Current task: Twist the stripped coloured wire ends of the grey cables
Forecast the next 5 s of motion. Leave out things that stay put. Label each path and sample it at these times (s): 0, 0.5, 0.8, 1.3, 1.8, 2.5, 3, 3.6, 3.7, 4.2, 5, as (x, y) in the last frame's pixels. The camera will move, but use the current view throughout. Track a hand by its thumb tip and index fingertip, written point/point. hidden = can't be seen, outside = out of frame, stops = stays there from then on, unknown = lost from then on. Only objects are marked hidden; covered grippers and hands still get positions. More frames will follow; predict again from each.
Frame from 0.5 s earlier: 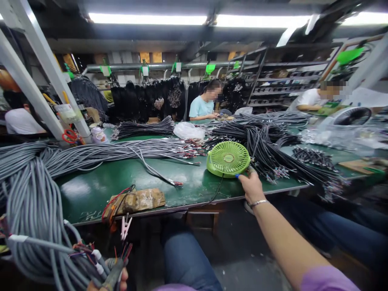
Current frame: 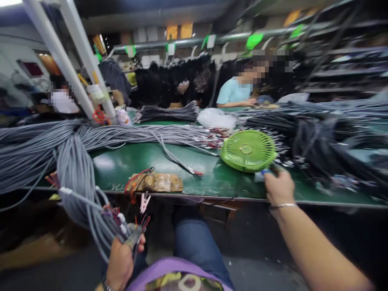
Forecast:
bunch of grey cables with coloured wire ends: (116, 229) (111, 229) (121, 222) (126, 219) (130, 217) (125, 220) (129, 216) (123, 221) (123, 220) (126, 221) (128, 225)
left hand: (144, 230)/(142, 234) (135, 229)/(136, 235) (140, 225)/(141, 229) (144, 221)/(145, 228) (148, 221)/(149, 228) (143, 225)/(143, 232) (146, 220)/(147, 227) (142, 221)/(143, 230) (143, 219)/(144, 229) (144, 219)/(146, 230) (148, 230)/(148, 240)

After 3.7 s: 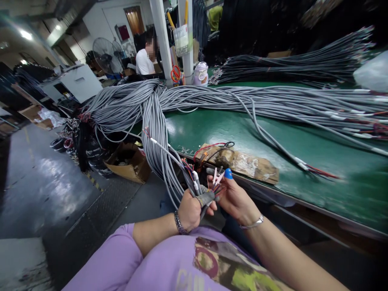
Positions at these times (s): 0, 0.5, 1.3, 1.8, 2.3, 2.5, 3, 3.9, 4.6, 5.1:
left hand: (216, 191)/(212, 200) (216, 192)/(213, 201) (218, 203)/(213, 210) (212, 196)/(209, 204) (218, 193)/(215, 200) (219, 194)/(214, 200) (220, 194)/(216, 201) (215, 191)/(214, 199) stops
right hand: (225, 169)/(212, 177) (228, 169)/(214, 177) (211, 197)/(214, 202) (217, 191)/(217, 198) (223, 166)/(212, 175) (225, 166)/(214, 176) (226, 167)/(214, 179) (223, 168)/(212, 179) (226, 169)/(213, 177) (228, 168)/(214, 178)

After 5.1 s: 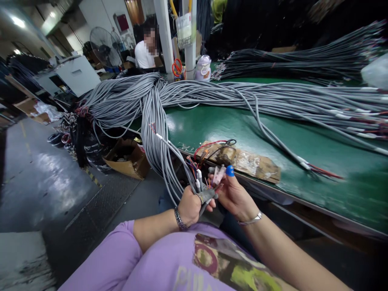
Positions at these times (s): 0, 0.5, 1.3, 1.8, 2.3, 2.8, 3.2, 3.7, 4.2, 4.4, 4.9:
bunch of grey cables with coloured wire ends: (195, 180) (195, 186) (194, 184) (194, 179) (197, 177) (197, 180) (195, 180) (196, 180) (196, 184) (203, 188) (198, 185)
left hand: (216, 189)/(213, 196) (217, 200)/(212, 206) (213, 193)/(212, 204) (214, 191)/(211, 197) (218, 188)/(215, 195) (217, 193)/(213, 201) (215, 188)/(213, 194) (216, 187)/(215, 195) (216, 196)/(212, 205) (225, 208)/(215, 214) (217, 196)/(213, 207)
right hand: (229, 166)/(214, 175) (213, 194)/(214, 198) (214, 191)/(218, 199) (229, 168)/(215, 178) (227, 166)/(213, 177) (234, 166)/(216, 173) (228, 166)/(214, 173) (227, 164)/(213, 171) (216, 191)/(216, 196) (211, 197)/(213, 201) (212, 193)/(211, 194)

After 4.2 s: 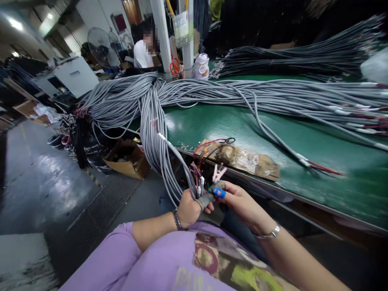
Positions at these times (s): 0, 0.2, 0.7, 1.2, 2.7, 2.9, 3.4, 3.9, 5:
bunch of grey cables with coloured wire ends: (195, 184) (203, 187) (197, 184) (193, 182) (197, 175) (199, 176) (196, 178) stops
left hand: (216, 195)/(212, 204) (225, 207)/(215, 213) (217, 195)/(213, 206) (211, 189)/(211, 203) (218, 188)/(218, 193) (219, 190)/(218, 196) (218, 191)/(216, 200) (219, 187)/(217, 194) (217, 185)/(218, 196)
right hand: (215, 190)/(215, 195) (211, 196)/(213, 200) (212, 192)/(211, 193) (214, 190)/(217, 195) (225, 163)/(211, 171) (225, 163)/(213, 171) (224, 168)/(215, 176) (224, 164)/(213, 169) unknown

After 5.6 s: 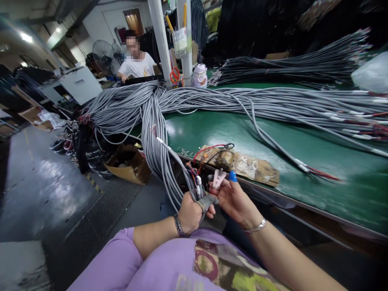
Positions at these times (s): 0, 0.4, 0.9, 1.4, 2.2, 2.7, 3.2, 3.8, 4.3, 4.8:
bunch of grey cables with coloured wire ends: (195, 185) (203, 191) (197, 187) (192, 185) (194, 186) (194, 184) (197, 182) (193, 185) (194, 183) (191, 186)
left hand: (215, 194)/(215, 203) (225, 207)/(218, 218) (216, 198)/(214, 208) (211, 195)/(213, 207) (214, 200)/(215, 208) (215, 194)/(217, 200) (219, 192)/(218, 200) (214, 192)/(212, 200) (215, 189)/(213, 198) (212, 194)/(211, 202)
right hand: (231, 172)/(215, 180) (214, 197)/(216, 203) (219, 200)/(217, 200) (216, 196)/(217, 200) (211, 195)/(211, 198) (221, 177)/(216, 187) (226, 168)/(214, 176) (223, 172)/(216, 178) (224, 171)/(213, 175) (227, 173)/(218, 178)

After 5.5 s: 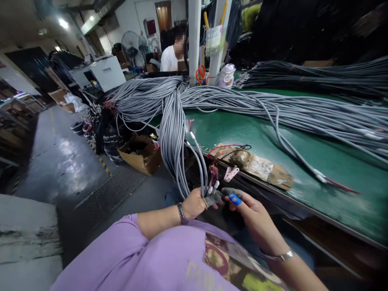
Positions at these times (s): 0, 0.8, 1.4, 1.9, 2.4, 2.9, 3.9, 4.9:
bunch of grey cables with coloured wire ends: (205, 183) (174, 172) (182, 179) (200, 178) (205, 182) (200, 179) (205, 181) (208, 181)
single grey cable with coloured wire ends: hidden (243, 201) (228, 199) (215, 199) hidden hidden hidden hidden
left hand: (224, 197)/(223, 199) (182, 174)/(188, 187) (199, 188)/(206, 187) (222, 189)/(221, 198) (224, 198)/(214, 206) (218, 187)/(213, 197) (221, 195)/(213, 204) (225, 201)/(214, 209)
right hand: (230, 196)/(225, 193) (241, 198)/(238, 200) (228, 201)/(225, 205) (215, 207)/(214, 212) (217, 189)/(218, 194) (222, 189)/(224, 195) (218, 187)/(217, 193) (222, 192)/(217, 193)

